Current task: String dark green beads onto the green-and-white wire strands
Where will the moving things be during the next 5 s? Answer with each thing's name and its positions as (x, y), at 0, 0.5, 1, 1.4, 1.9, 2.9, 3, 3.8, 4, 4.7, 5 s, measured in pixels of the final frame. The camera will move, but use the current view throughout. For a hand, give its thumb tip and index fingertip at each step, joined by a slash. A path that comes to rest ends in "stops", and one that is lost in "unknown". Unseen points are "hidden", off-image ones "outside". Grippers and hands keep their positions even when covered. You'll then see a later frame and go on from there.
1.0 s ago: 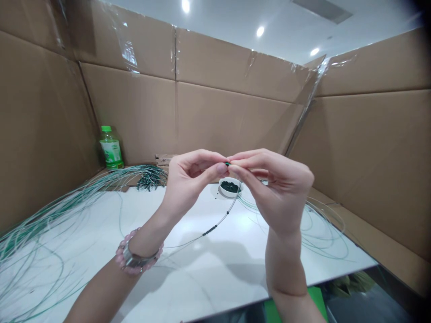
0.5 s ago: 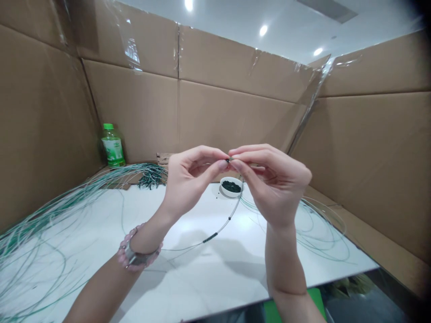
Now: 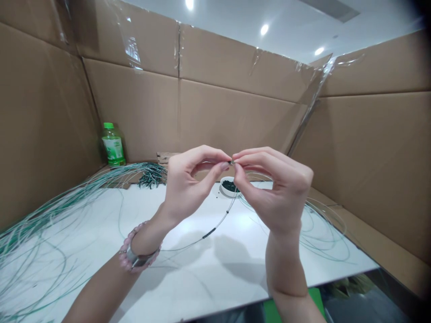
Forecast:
green-and-white wire strand with beads: (209, 232) (210, 233) (209, 229) (208, 234) (209, 228) (229, 231) (229, 231) (220, 234) (217, 243) (217, 246) (214, 233)
dark green bead: hidden hidden hidden hidden hidden hidden (219, 185) (232, 162) (233, 163) (234, 164) (231, 163)
left hand: (230, 164)/(229, 163) (228, 166)/(231, 166) (226, 165)/(229, 167) (223, 163)/(223, 169) (221, 162)/(222, 163) (224, 192)/(222, 192) (223, 184)/(221, 184) (233, 165)/(236, 160) (235, 167)/(239, 163) (234, 168)/(235, 165) (232, 166)/(232, 163)
right hand: (240, 169)/(235, 172) (241, 169)/(235, 178) (238, 167)/(231, 172) (232, 173)/(228, 175) (228, 162)/(227, 167) (233, 161)/(231, 166) (234, 160)/(234, 165) (236, 168)/(237, 171) (235, 170)/(237, 172) stops

